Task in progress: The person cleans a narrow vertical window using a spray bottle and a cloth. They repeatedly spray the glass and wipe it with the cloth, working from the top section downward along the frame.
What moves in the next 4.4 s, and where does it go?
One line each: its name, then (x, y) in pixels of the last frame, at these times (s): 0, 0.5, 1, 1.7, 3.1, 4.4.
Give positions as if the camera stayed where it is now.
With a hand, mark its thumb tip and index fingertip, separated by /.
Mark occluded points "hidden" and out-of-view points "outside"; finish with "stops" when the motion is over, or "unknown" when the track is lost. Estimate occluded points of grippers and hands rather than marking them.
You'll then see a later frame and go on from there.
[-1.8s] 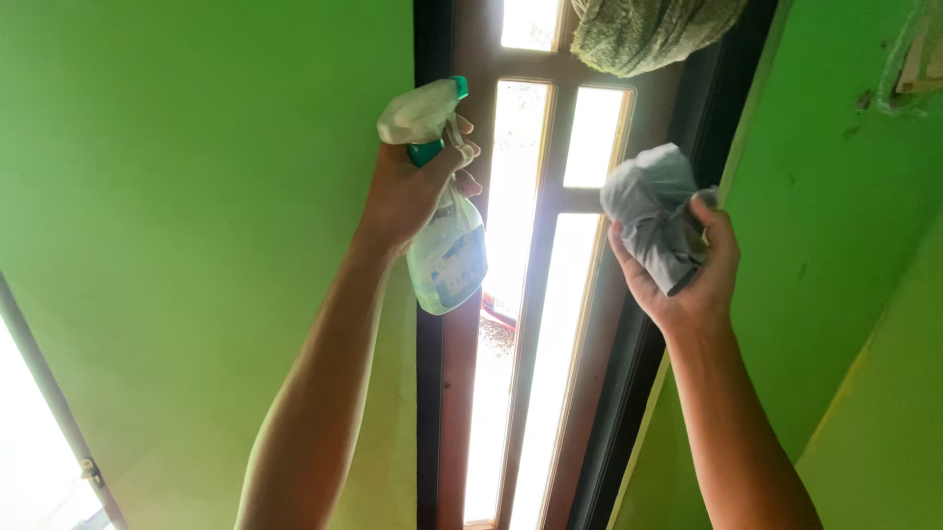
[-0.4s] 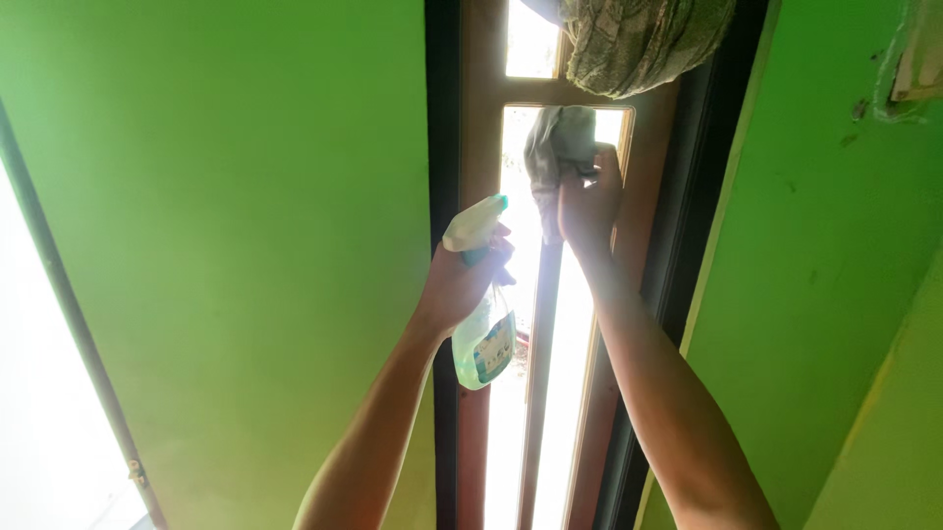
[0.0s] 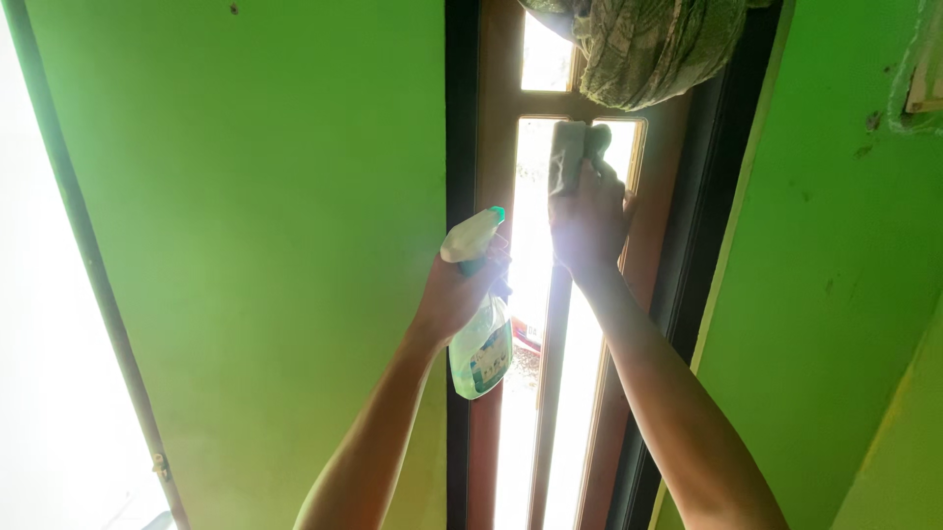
clear spray bottle with teal nozzle: (479, 314) (472, 318) (473, 315) (468, 313) (469, 344) (468, 354)
left hand: (504, 259)/(503, 246) (500, 261)/(499, 243) (497, 266)/(495, 248) (492, 271)/(490, 253) (498, 298)/(493, 282) (494, 315)/(492, 298)
right hand: (558, 190)/(586, 157) (542, 189)/(570, 170) (559, 172)/(570, 162) (558, 213)/(567, 168) (511, 217)/(519, 198) (526, 240)/(524, 223)

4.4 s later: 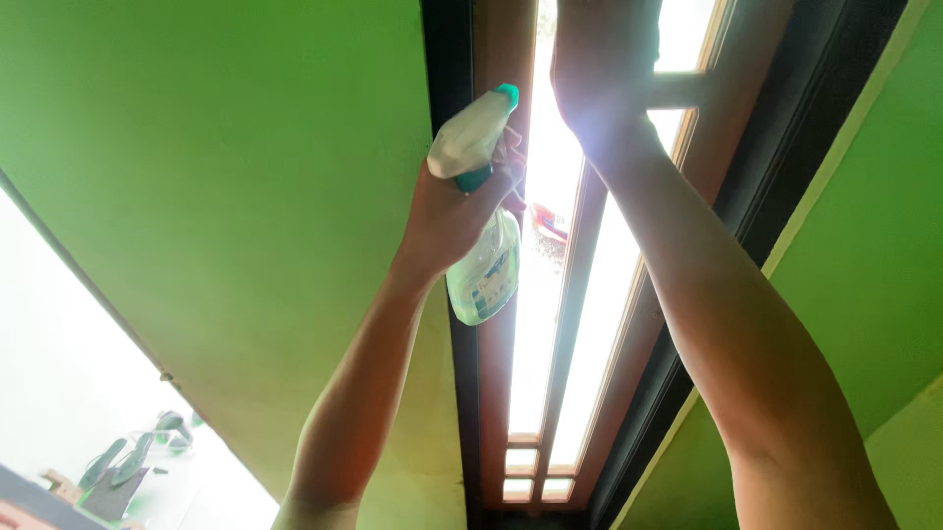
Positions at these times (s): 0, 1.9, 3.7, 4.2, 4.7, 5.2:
left hand: (514, 170)/(513, 141) (509, 178)/(505, 163) (505, 170)/(499, 153) (507, 180)/(501, 159) (505, 186)/(501, 164) (503, 187)/(500, 160)
right hand: (573, 24)/outside (575, 31)/(580, 14) (564, 57)/(553, 18) (567, 42)/(541, 7) (565, 64)/(556, 29) (595, 139)/(587, 122)

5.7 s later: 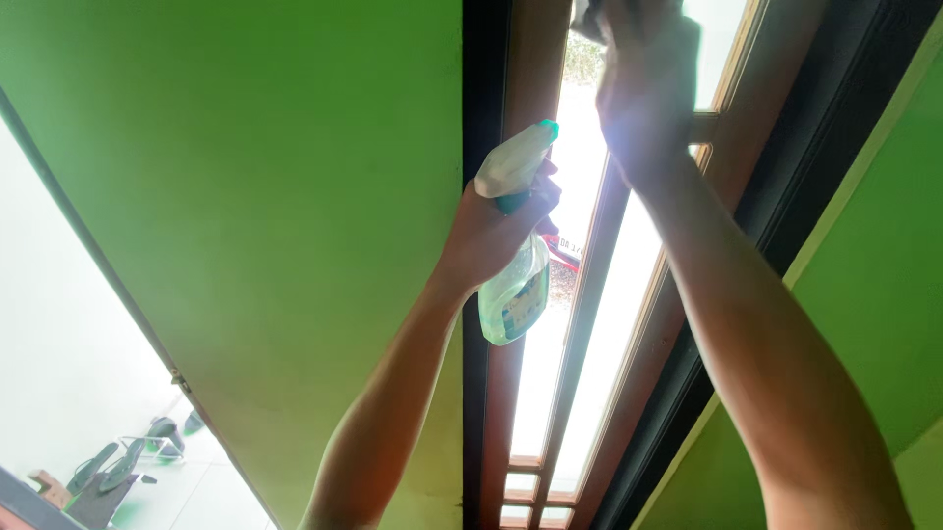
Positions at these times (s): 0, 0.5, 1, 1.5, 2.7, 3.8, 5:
gray cleaning cloth: (592, 21) hidden hidden hidden (580, 137) outside (591, 77)
right hand: (623, 36)/outside (625, 59)/(622, 5) (625, 49)/outside (662, 51)/outside (593, 176)/(586, 130) outside (621, 96)/(595, 51)

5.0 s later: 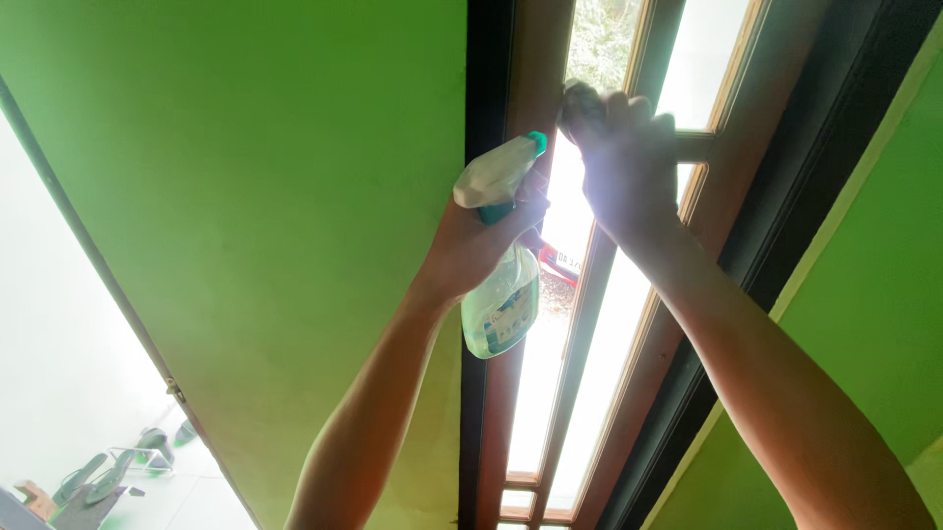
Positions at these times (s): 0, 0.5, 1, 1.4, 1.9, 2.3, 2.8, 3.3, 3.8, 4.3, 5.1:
gray cleaning cloth: (581, 109) (558, 188) (598, 49) (598, 31) (605, 61) (585, 147) (584, 147) (582, 148) (600, 72) (611, 29) (576, 146)
left hand: (541, 209)/(535, 187) (537, 215)/(533, 187) (535, 219)/(532, 200) (534, 223)/(532, 210) (538, 215)/(536, 195) (535, 220)/(533, 201) (527, 219)/(525, 200) (528, 209)/(527, 191) (532, 207)/(529, 192) (535, 216)/(535, 200) (530, 211)/(529, 177)
right hand: (608, 127)/(584, 85) (575, 194)/(564, 159) (610, 88)/(604, 40) (625, 72)/(629, 33) (623, 102)/(630, 70) (592, 178)/(599, 133) (606, 77)/(615, 26) (590, 177)/(593, 132) (599, 129)/(606, 66) (609, 101)/(620, 38) (588, 183)/(583, 126)

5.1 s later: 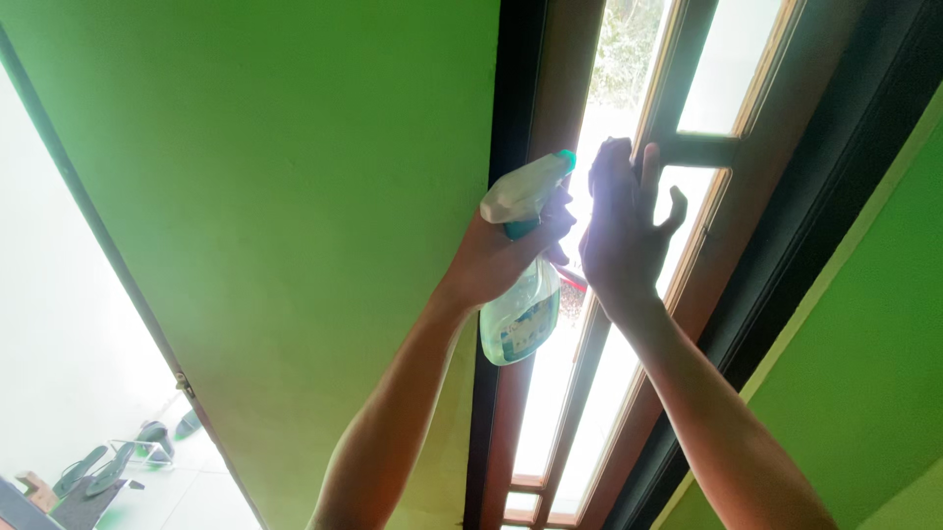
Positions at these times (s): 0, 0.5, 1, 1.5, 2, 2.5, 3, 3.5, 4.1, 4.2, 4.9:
gray cleaning cloth: (609, 162) (606, 91) (591, 146) (609, 122) (623, 92) (610, 171) (637, 36) (635, 40) (626, 86) (638, 31) (663, 28)
left hand: (568, 224)/(565, 191) (567, 227)/(561, 190) (563, 231)/(560, 206) (560, 229)/(557, 205) (560, 232)/(558, 211) (559, 227)/(558, 209) (567, 224)/(566, 209) (567, 226)/(566, 213) (568, 222)/(566, 208) (568, 220)/(567, 206) (572, 217)/(571, 203)
right hand: (618, 198)/(617, 144) (622, 139)/(611, 90) (612, 192)/(596, 147) (614, 173)/(614, 124) (633, 136)/(641, 87) (614, 194)/(621, 151) (649, 89)/(654, 11) (654, 103)/(646, 35) (639, 129)/(628, 76) (648, 92)/(644, 25) (652, 91)/(674, 40)

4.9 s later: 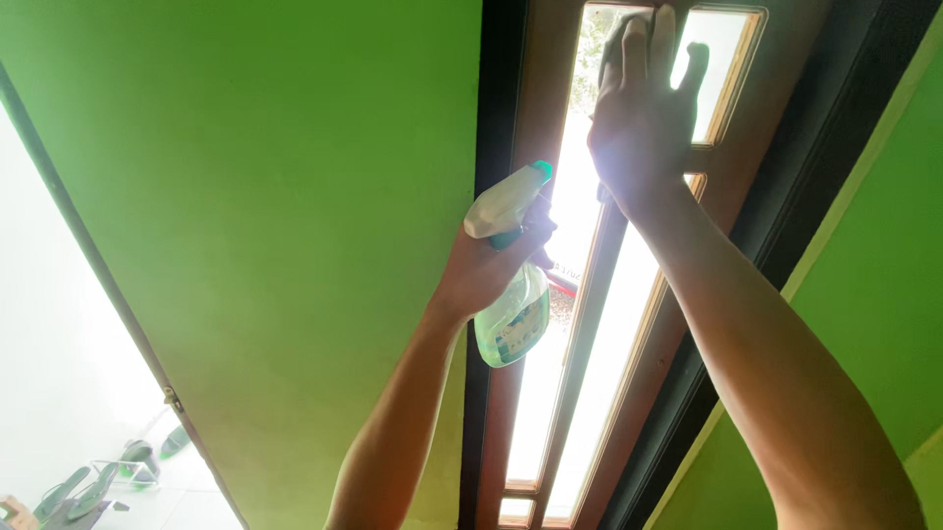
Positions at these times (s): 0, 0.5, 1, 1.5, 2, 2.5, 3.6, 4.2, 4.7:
gray cleaning cloth: (620, 44) (610, 85) (599, 140) (571, 137) (583, 97) (591, 126) (595, 134) (577, 119) (589, 98)
right hand: (614, 104)/(631, 55) (605, 128)/(622, 88) (600, 163)/(610, 119) (572, 179)/(572, 122) (612, 139)/(594, 86) (607, 156)/(603, 113) (600, 180)/(602, 131) (586, 154)/(592, 104) (599, 129)/(611, 76)

